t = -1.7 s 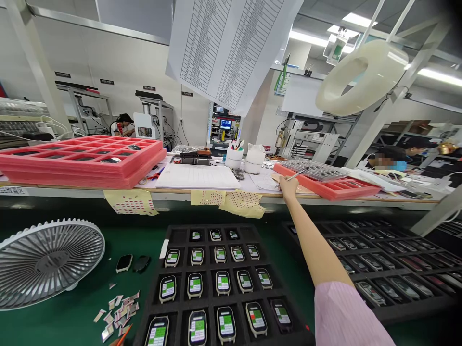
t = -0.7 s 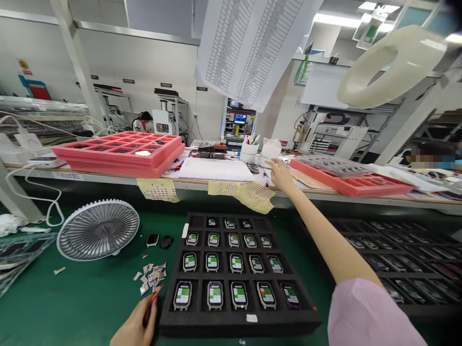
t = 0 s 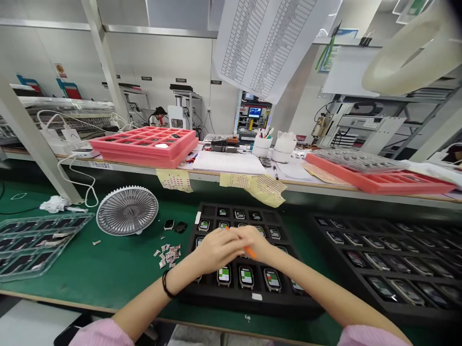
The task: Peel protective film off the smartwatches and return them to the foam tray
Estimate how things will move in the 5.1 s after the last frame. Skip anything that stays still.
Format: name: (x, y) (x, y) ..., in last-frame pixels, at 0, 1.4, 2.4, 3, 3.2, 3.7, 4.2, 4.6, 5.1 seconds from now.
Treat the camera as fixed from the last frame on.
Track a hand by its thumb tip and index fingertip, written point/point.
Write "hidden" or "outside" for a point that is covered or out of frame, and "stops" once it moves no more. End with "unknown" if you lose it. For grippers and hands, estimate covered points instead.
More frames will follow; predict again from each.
orange pointed stick: (244, 246) hidden (261, 211) stops
square smartwatch body: (223, 212) (224, 209) (233, 210) (232, 211) (231, 211) (231, 208) (232, 209) (231, 209) (232, 213)
left hand: (237, 246)/(247, 238) (228, 216)/(229, 206) (236, 210)/(236, 206) (235, 209)/(236, 206) (235, 207)/(236, 206) (236, 206)/(235, 203) (238, 213)/(236, 204) (235, 209)/(236, 203) (234, 206)/(236, 207)
right hand: (229, 238)/(230, 243) (241, 204)/(237, 205) (248, 209)/(246, 207) (248, 211)/(246, 207) (247, 211)/(246, 207) (250, 207)/(247, 204) (247, 214)/(246, 206) (247, 215)/(246, 206) (248, 210)/(246, 208)

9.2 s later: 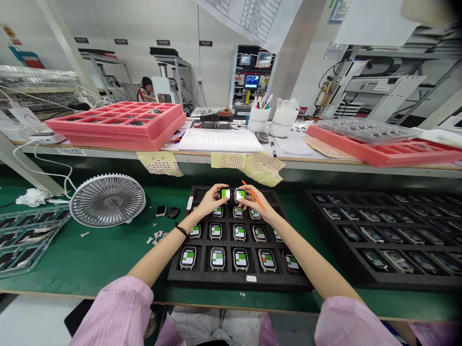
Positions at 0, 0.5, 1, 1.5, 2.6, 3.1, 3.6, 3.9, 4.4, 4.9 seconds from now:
orange pointed stick: (254, 195) (257, 195) (254, 195) (259, 193) (254, 200) (254, 201) (252, 203) (256, 201) (265, 198) (256, 194)
square smartwatch body: (225, 194) (222, 195) (223, 195) (223, 196) (229, 199) stops
left hand: (230, 198)/(228, 188) (228, 193)/(225, 192) (226, 190)/(226, 191) (227, 191)/(226, 190) (234, 206)/(236, 192) (236, 207)/(239, 193) (234, 209)/(240, 195) (235, 208)/(239, 193) stops
right hand: (239, 201)/(240, 190) (242, 193)/(243, 192) (239, 199)/(240, 191) (244, 191)/(245, 192) (238, 201)/(231, 191) (238, 202)/(233, 193) (235, 205)/(230, 195) (241, 193)/(233, 191) (261, 186)/(249, 200) (241, 197)/(249, 199)

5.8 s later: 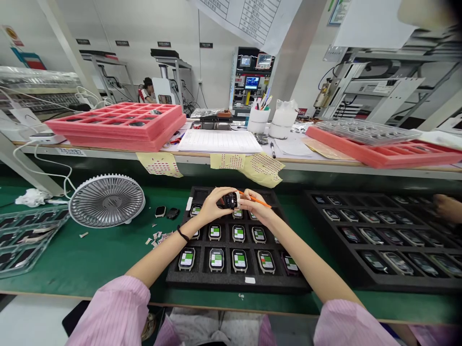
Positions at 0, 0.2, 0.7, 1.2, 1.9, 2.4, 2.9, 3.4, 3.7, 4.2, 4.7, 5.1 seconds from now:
orange pointed stick: (256, 200) (256, 200) (255, 193) (264, 200) (266, 202) (263, 203) (255, 202) (258, 198) (261, 196) (247, 191) (260, 189) (259, 189)
square smartwatch body: (228, 201) (228, 201) (226, 201) (226, 200) (227, 202) (226, 203) (226, 202) (225, 199) (228, 194) (216, 194) stops
left hand: (236, 210)/(237, 192) (236, 210)/(237, 192) (234, 209)/(235, 192) (232, 208)/(234, 191) (233, 209)/(235, 192) (232, 210)/(234, 192) (234, 208)/(236, 192) (236, 206)/(234, 191) (231, 202)/(229, 187) (220, 201)/(219, 190) (201, 200)/(196, 201) (200, 204)/(196, 204)
right hand: (239, 201)/(249, 201) (239, 201)/(250, 201) (250, 188)/(246, 193) (260, 189)/(249, 204) (259, 189)/(249, 204) (255, 190)/(247, 204) (232, 203)/(245, 203) (238, 199)/(249, 200) (242, 197)/(252, 197) (229, 193)/(241, 193) (255, 185)/(256, 192) (256, 190)/(254, 192)

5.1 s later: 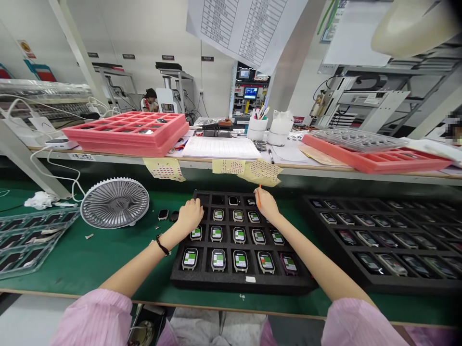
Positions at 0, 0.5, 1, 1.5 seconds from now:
square smartwatch body: (198, 213) (201, 213) (201, 213) (221, 197)
square smartwatch body: (251, 202) (249, 201) (249, 201) (239, 198)
left hand: (203, 207)/(199, 207) (205, 207)/(202, 208) (201, 221)/(208, 212) (223, 199)/(224, 188)
right hand: (256, 193)/(254, 196) (253, 192)/(248, 195) (247, 193)/(244, 197) (241, 200)/(238, 192)

